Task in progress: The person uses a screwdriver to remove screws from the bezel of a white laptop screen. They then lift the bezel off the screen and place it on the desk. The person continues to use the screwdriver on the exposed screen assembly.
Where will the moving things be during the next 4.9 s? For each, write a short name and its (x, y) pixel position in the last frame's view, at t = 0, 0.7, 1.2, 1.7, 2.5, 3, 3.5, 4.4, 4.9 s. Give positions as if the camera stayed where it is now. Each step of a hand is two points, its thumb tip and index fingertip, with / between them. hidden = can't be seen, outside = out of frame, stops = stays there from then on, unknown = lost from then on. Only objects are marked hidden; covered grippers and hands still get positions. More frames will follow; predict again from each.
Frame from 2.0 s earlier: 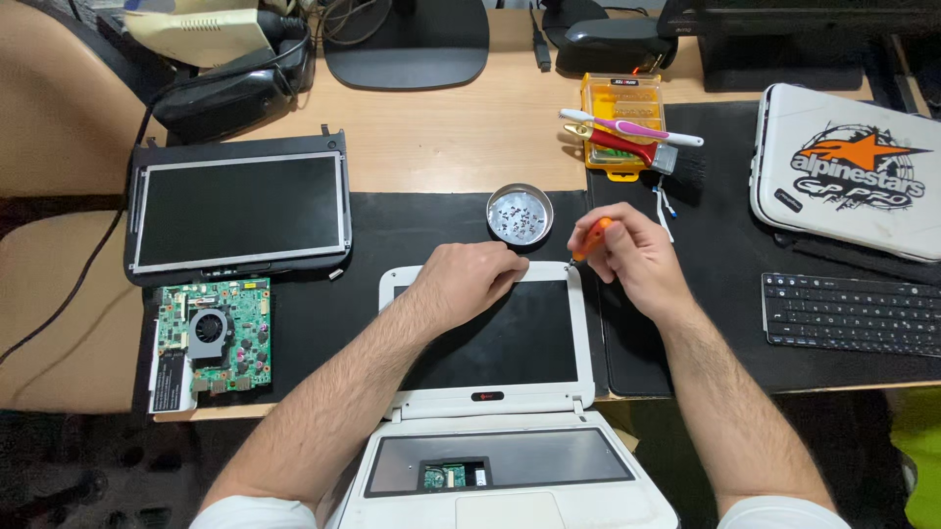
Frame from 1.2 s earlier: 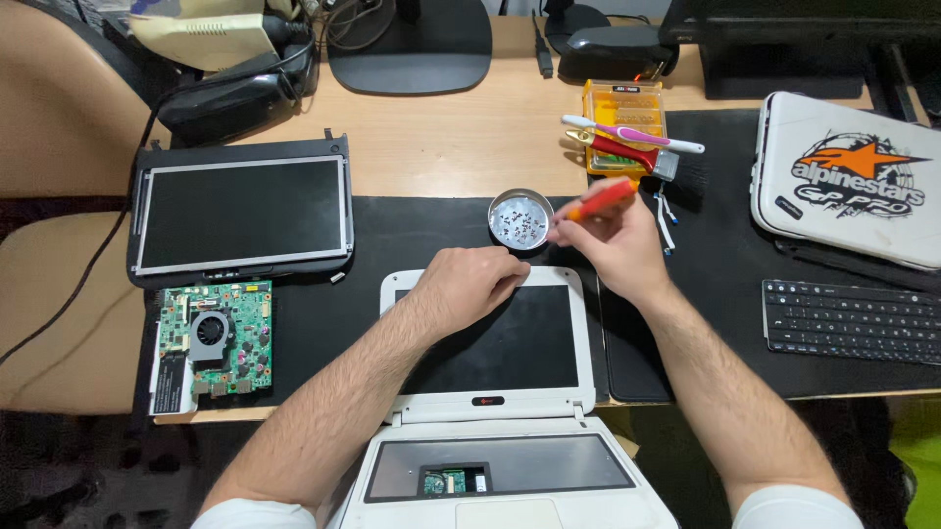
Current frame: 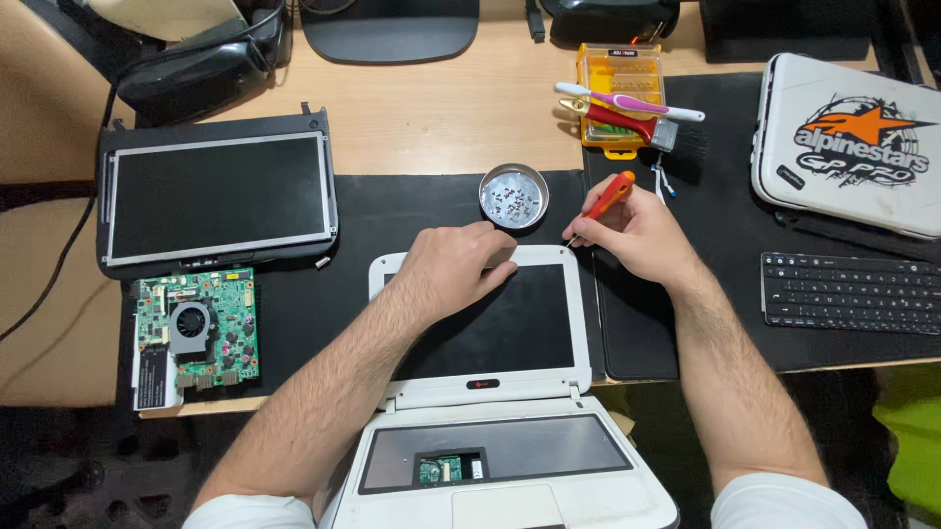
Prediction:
orange-red screwdriver: (604, 203) (604, 206) (606, 207) (603, 228) (615, 231) (621, 224) (628, 225) (602, 238) (596, 244)
round metal dish of screws: (513, 197) (515, 177) (517, 162) stops
left hand: (509, 262)/(508, 245) (516, 257)/(508, 214) (526, 246)/(514, 202) (522, 256)/(519, 243) (523, 258)/(517, 245) (524, 257)/(522, 245) (523, 257)/(519, 246) (560, 263)/(556, 246) (557, 261)/(553, 244)
right hand: (571, 230)/(579, 215) (573, 239)/(577, 222) (575, 237)/(577, 220) (568, 249)/(574, 235) (577, 253)/(586, 236) (583, 247)/(587, 236) (601, 241)/(611, 226) (584, 246)/(580, 243) (582, 246)/(580, 242)

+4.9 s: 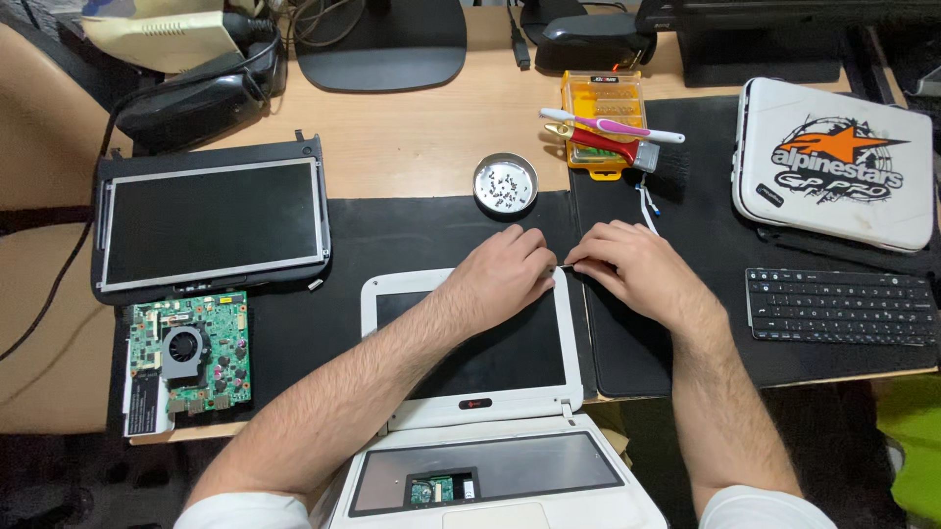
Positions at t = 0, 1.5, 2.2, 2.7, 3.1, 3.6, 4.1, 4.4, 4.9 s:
orange-red screwdriver: (585, 263) (530, 222) (536, 222) (534, 224) (540, 218) (535, 226) (540, 237) (549, 226) (552, 220)
left hand: (548, 280)/(543, 263) (451, 285)/(449, 268) stops
right hand: (572, 265)/(570, 262) (509, 241)/(516, 219) (515, 243)/(519, 224) (511, 249)/(516, 228) (518, 239)/(524, 220) (511, 250)/(519, 228) (518, 258)/(527, 239) (526, 248)/(533, 228) (530, 242)/(536, 222)

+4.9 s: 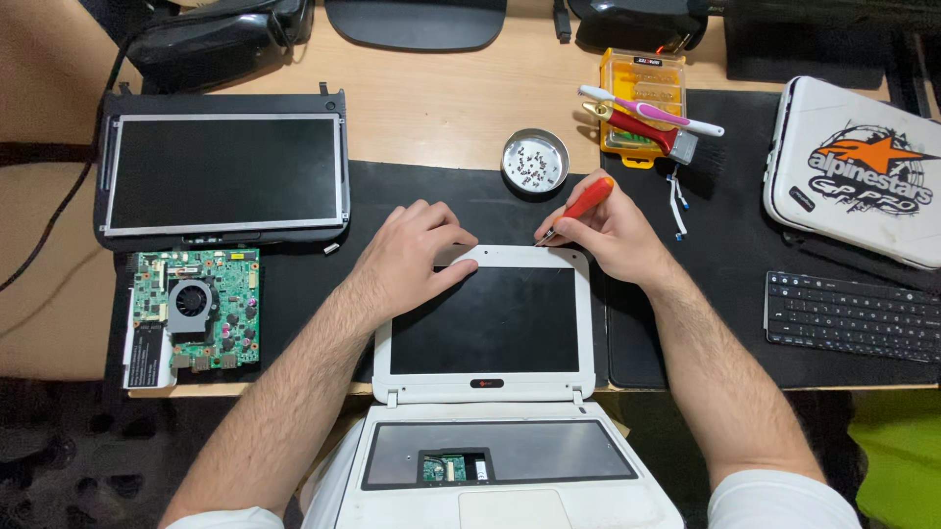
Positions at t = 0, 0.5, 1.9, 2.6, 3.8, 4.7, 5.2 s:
orange-red screwdriver: (581, 204) (572, 229) (591, 207) (599, 209) (591, 232) (592, 232) (603, 210)
right hand: (556, 225)/(564, 205) (546, 247)/(557, 227) (564, 231)/(571, 209) (571, 230)/(577, 212) (564, 255)/(576, 232) (563, 253)/(572, 235) (573, 233)/(579, 217)

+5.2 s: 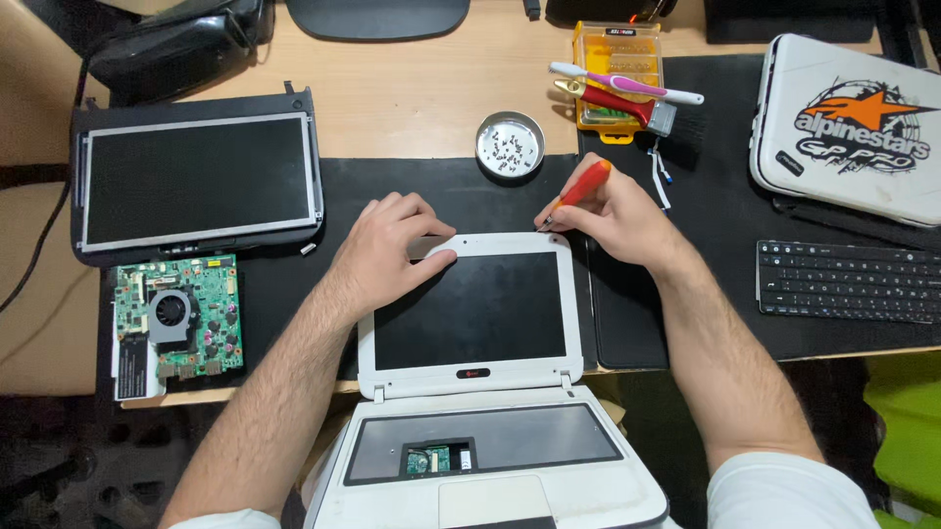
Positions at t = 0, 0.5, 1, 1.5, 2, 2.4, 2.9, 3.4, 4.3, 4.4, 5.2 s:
orange-red screwdriver: (579, 190) (585, 185) (585, 186) (588, 186) (591, 175) (576, 201) (571, 206) (572, 205) (614, 172) (616, 174) (590, 187)
left hand: (451, 252)/(448, 236) (452, 251)/(449, 235) (450, 252)/(449, 235) (450, 252)/(449, 235) (451, 251)/(449, 238) (509, 257)/(508, 242) (499, 255)/(511, 253) (489, 253)/(499, 252) (464, 217)/(450, 237) (454, 221)/(421, 247) (410, 273)/(397, 244)
right hand: (551, 215)/(556, 199) (557, 215)/(559, 195) (556, 217)/(561, 198) (560, 215)/(563, 199) (564, 199)/(573, 180) (529, 211)/(548, 197) (525, 215)/(544, 212) (529, 209)/(545, 211) (580, 188)/(603, 164) (590, 189)/(607, 168) (558, 214)/(575, 186)

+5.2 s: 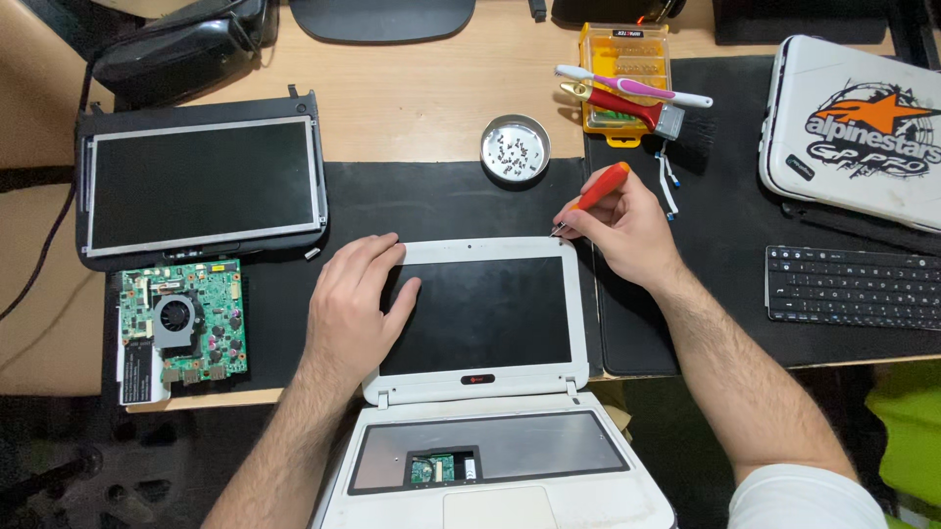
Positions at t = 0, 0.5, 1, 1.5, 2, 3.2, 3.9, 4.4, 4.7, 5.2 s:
orange-red screwdriver: (597, 191) (587, 188) (589, 188) (605, 191) (611, 189) (616, 195) (633, 181) (588, 237) (589, 228) (595, 231)
left hand: (414, 278)/(402, 249) (416, 280)/(403, 251) (416, 281)/(403, 252) (416, 281)/(404, 252) (416, 282)/(404, 254) (416, 281)/(404, 254) (418, 281)/(405, 253) (418, 280)/(404, 252) (423, 279)/(408, 249) (431, 275)/(423, 246)
right hand: (565, 218)/(581, 190) (557, 215)/(572, 188) (557, 217)/(570, 191) (572, 219)/(587, 192) (580, 215)/(593, 193) (582, 220)/(609, 177) (577, 228)/(583, 219) (587, 235)/(598, 234) (598, 230)/(595, 223) (580, 234)/(577, 226)

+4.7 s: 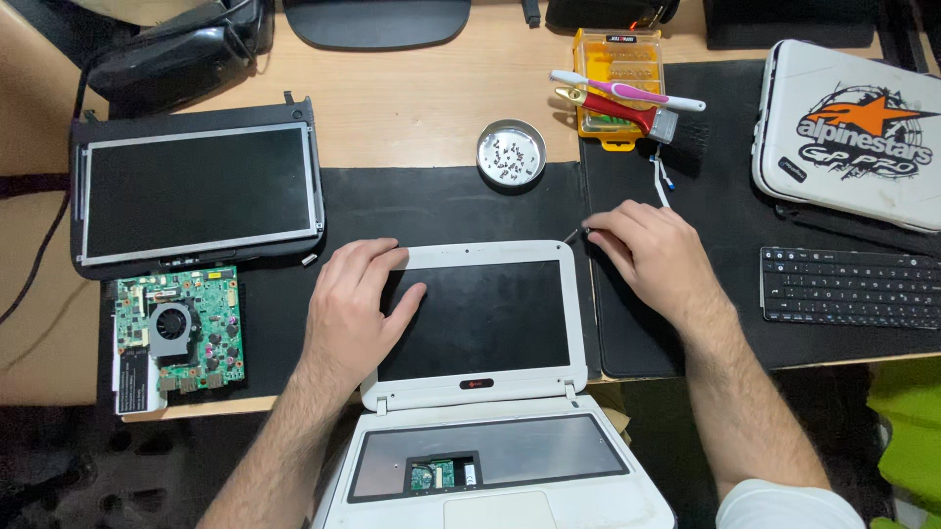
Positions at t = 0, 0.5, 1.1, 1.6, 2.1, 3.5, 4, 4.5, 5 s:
orange-red screwdriver: (584, 231) (590, 234) (591, 227) (490, 238) (505, 223) (495, 239) (526, 206) (548, 174) (546, 185)
left hand: (420, 284)/(404, 254) (428, 279)/(419, 250) (429, 281)/(419, 252) (475, 237)/(472, 235) (459, 227)/(461, 226) (469, 238)/(473, 242) (481, 248)/(487, 254) (476, 251)/(466, 236) (479, 262)/(472, 245)
right hand: (593, 232)/(590, 226) (575, 237)/(573, 228) (599, 227)/(596, 224) (494, 229)/(481, 225) (504, 231)/(495, 209) (494, 238)/(488, 234) (491, 235)/(515, 198) (521, 203)/(535, 174) (526, 217)/(528, 189)

